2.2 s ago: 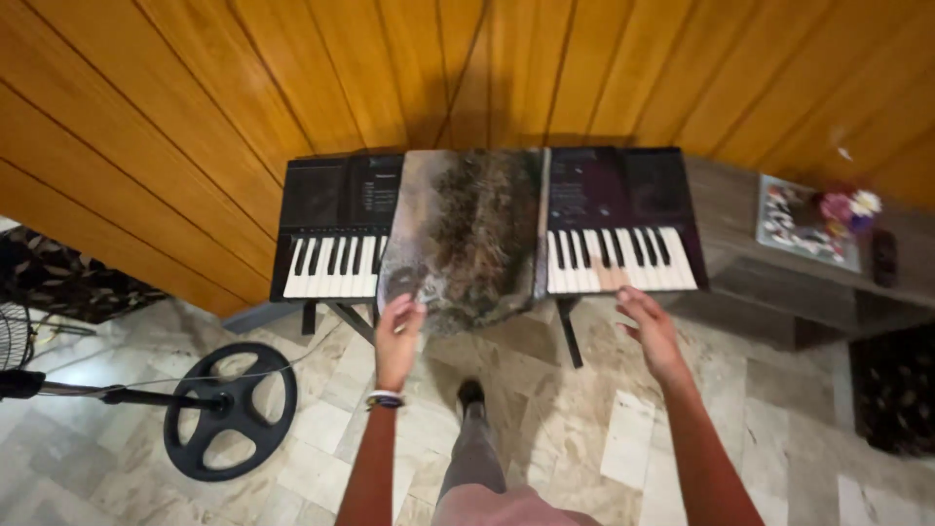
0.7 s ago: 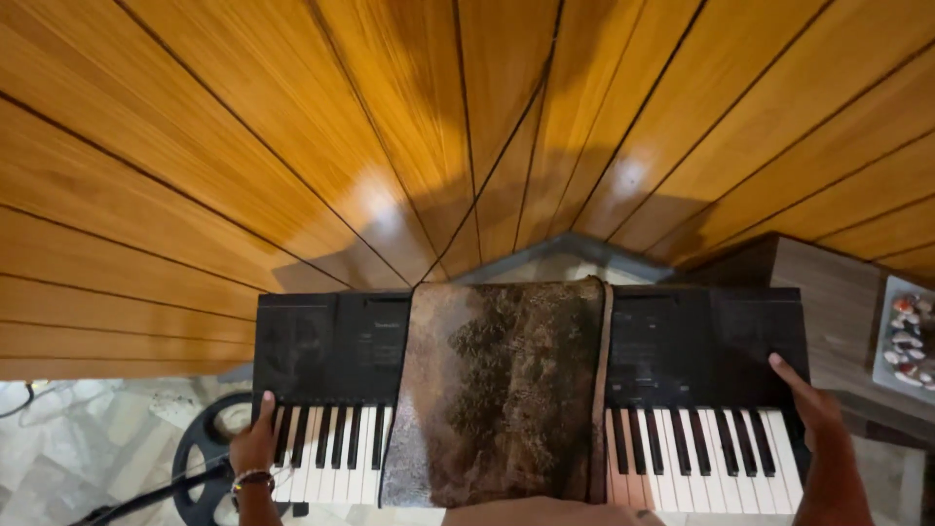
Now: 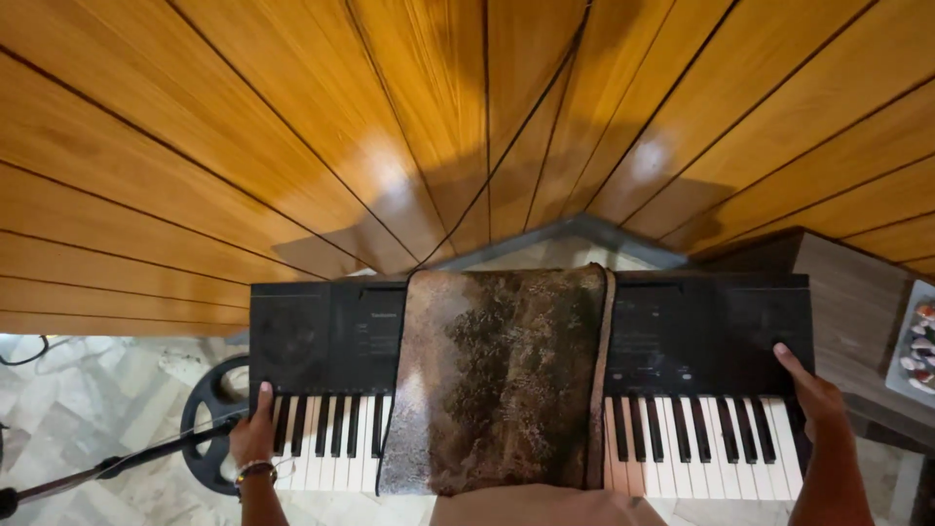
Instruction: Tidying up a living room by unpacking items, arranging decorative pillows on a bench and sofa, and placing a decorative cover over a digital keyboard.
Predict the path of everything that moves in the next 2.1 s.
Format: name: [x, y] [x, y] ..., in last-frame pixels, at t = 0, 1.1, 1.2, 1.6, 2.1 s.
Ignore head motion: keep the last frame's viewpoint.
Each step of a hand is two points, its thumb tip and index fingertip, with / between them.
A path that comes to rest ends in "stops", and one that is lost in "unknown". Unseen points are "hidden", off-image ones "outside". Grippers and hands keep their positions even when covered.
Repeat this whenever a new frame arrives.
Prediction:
landscape-print keyboard cover: [500, 380] [500, 380] [500, 380] [504, 407] [515, 409]
left hand: [265, 388]/[266, 423] [385, 414]/[363, 409] [412, 423]/[391, 420] [423, 446]/[411, 462] [438, 516]/[417, 501]
right hand: [783, 353]/[799, 378] [662, 390]/[678, 379] [600, 397]/[618, 384] [580, 408]/[601, 421] [599, 457]/[609, 462]

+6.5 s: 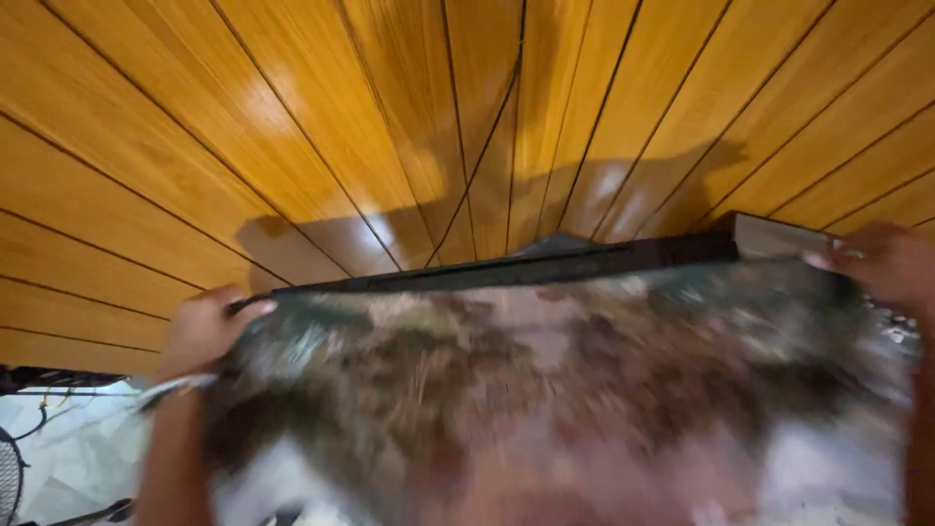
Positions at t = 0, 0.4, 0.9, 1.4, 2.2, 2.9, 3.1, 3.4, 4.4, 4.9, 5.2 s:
landscape-print keyboard cover: [548, 409] [513, 325] [513, 338] [513, 348] [509, 340] [510, 346] [505, 351] [498, 355] [488, 367] stops
left hand: [265, 309]/[239, 310] [388, 342]/[347, 319] [391, 348]/[350, 325] [385, 376]/[342, 365] [399, 387]/[356, 377] [483, 408]/[451, 377] [479, 418]/[450, 386] [469, 449]/[455, 429] [456, 465]/[455, 445] [431, 469]/[419, 436] [433, 474]/[423, 441]

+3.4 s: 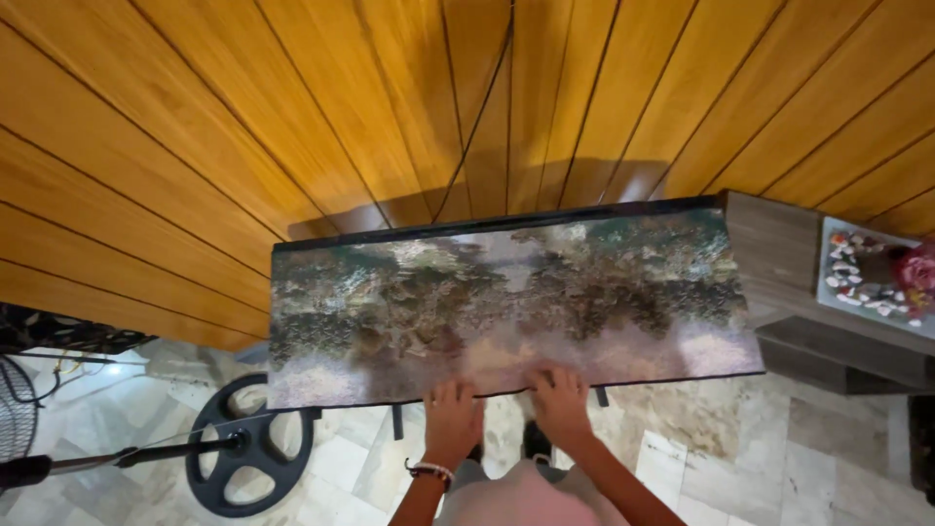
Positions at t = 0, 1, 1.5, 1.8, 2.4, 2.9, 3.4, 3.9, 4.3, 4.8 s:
left hand: [482, 402]/[468, 383] [469, 419]/[468, 399] [444, 424]/[432, 392] [446, 430]/[436, 397] [442, 430]/[436, 395] [437, 426]/[429, 391] [443, 426]/[430, 386] [439, 431]/[435, 400] [439, 425]/[434, 391] [444, 421]/[442, 388]
right hand: [534, 397]/[531, 375] [528, 415]/[536, 380] [529, 427]/[526, 384] stops

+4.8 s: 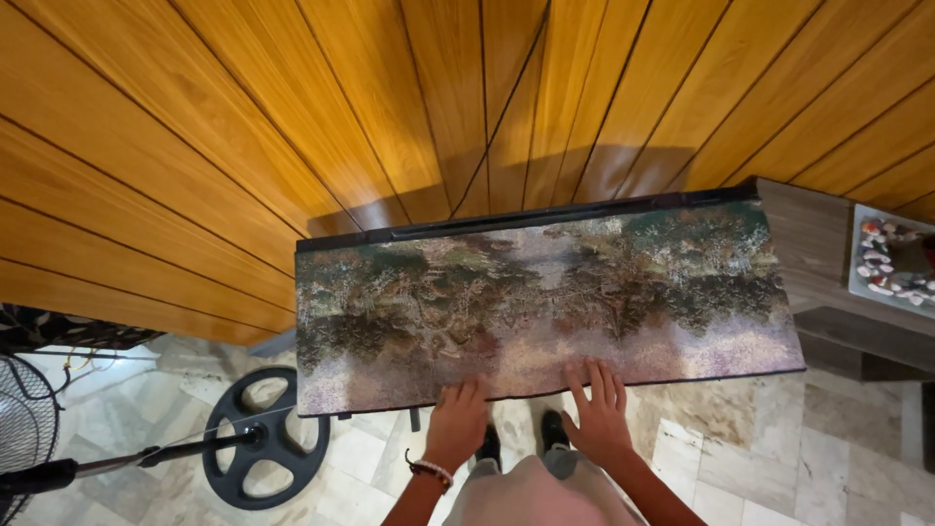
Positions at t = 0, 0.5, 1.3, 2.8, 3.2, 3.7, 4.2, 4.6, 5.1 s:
left hand: [485, 410]/[483, 376] [488, 409]/[484, 380] [493, 413]/[481, 376] outside outside outside unknown
right hand: [566, 415]/[571, 368] [561, 412]/[567, 372] [562, 413]/[577, 368] outside outside outside unknown

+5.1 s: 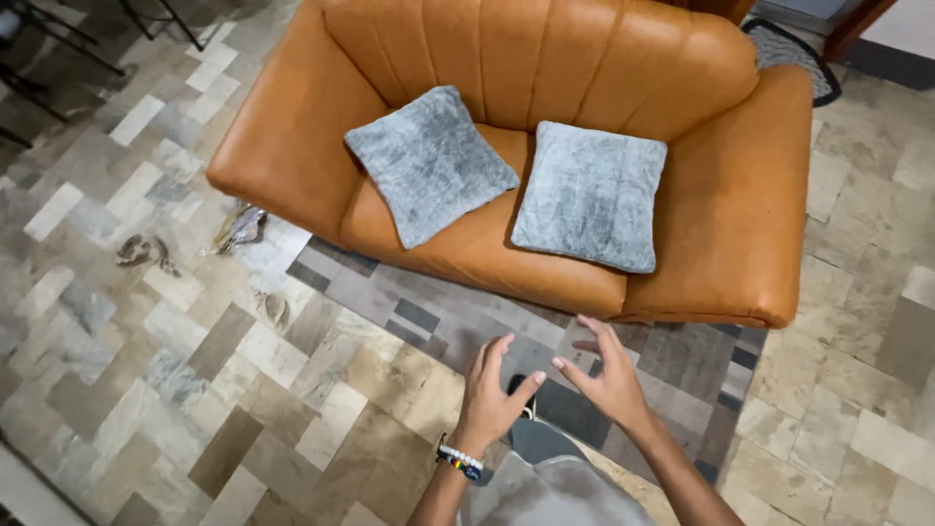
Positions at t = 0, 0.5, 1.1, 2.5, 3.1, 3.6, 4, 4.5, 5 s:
gray plush pillow: [590, 196] [590, 196] [590, 196] [546, 169] [574, 145] [621, 122] [624, 127] [660, 166] [660, 166]
left hand: [537, 378]/[512, 337] [513, 275]/[498, 239] [488, 179]/[483, 149] [518, 116]/[509, 113] [535, 95]/[536, 88] [568, 60]/[565, 36] [568, 69]/[560, 47] [528, 121]/[523, 102] [452, 169]/[444, 166]
right hand: [558, 368]/[580, 321] [530, 288]/[555, 252] [526, 213]/[557, 198] [595, 157]/[597, 170] [615, 142]/[617, 146] [624, 131]/[621, 139] [628, 128]/[628, 143] [613, 151]/[605, 158] [525, 124]/[525, 128]

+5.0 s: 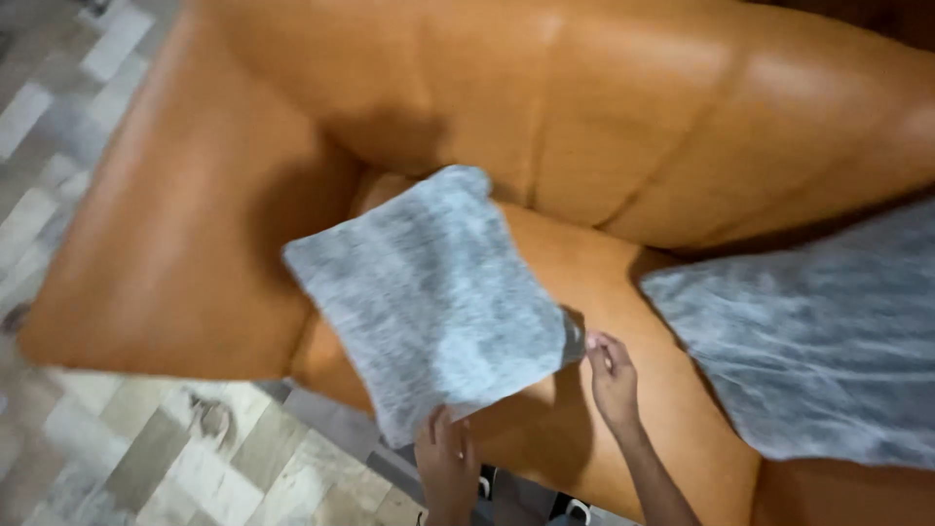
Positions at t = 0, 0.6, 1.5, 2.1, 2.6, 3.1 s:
gray plush pillow: [435, 307] [411, 325] [314, 206] [259, 214] [102, 246] [102, 246]
left hand: [469, 427]/[456, 411] [368, 344]/[342, 354] [295, 278]/[283, 267] [297, 284]/[275, 281] [271, 387]/[263, 361] unknown
right hand: [592, 347]/[589, 339] [468, 301]/[511, 284] [416, 242]/[445, 217] [402, 256]/[432, 212] [396, 326]/[418, 274] [391, 391]/[406, 343]

